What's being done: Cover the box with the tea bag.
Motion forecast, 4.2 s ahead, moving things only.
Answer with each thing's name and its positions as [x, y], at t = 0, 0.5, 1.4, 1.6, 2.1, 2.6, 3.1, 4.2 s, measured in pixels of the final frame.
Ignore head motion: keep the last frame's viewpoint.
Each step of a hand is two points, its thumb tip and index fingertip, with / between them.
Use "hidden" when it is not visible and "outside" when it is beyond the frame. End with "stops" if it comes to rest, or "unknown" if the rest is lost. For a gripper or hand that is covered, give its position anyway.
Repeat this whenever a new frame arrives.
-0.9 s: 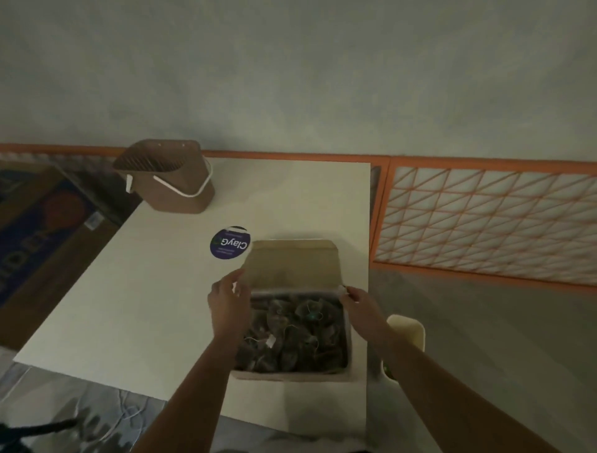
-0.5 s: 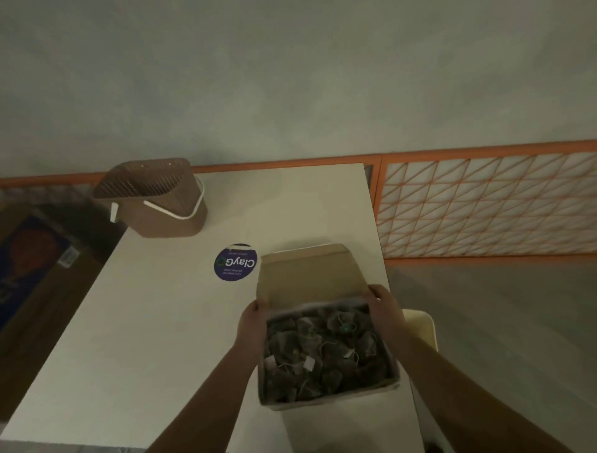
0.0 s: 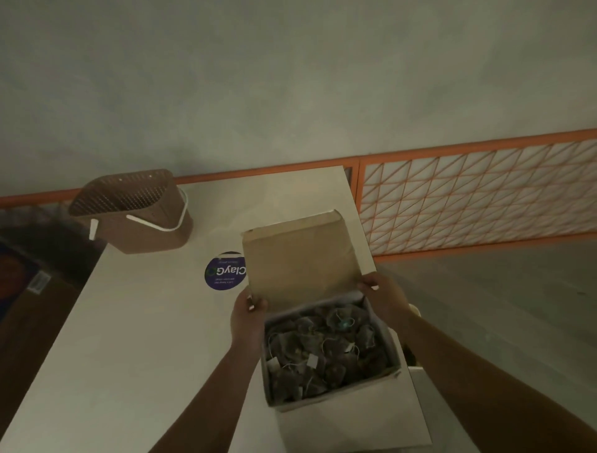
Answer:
cardboard box of tea bags with striped hinged lid: [326, 344] [331, 356] [329, 357] [330, 358] [328, 354] [299, 308] [243, 266] [237, 234]
left hand: [266, 305]/[261, 288] [243, 275]/[250, 266] [282, 391]/[266, 377] [301, 389]/[282, 368] [311, 400]/[279, 369] [279, 350]/[254, 318] [213, 292]/[207, 275] [211, 247]/[201, 240]
right hand: [360, 285]/[360, 281] [379, 245]/[370, 247] [390, 368]/[386, 354] [383, 384]/[381, 344] [391, 375]/[389, 338] [363, 327]/[354, 297] [298, 287]/[300, 262] [262, 240]/[276, 231]

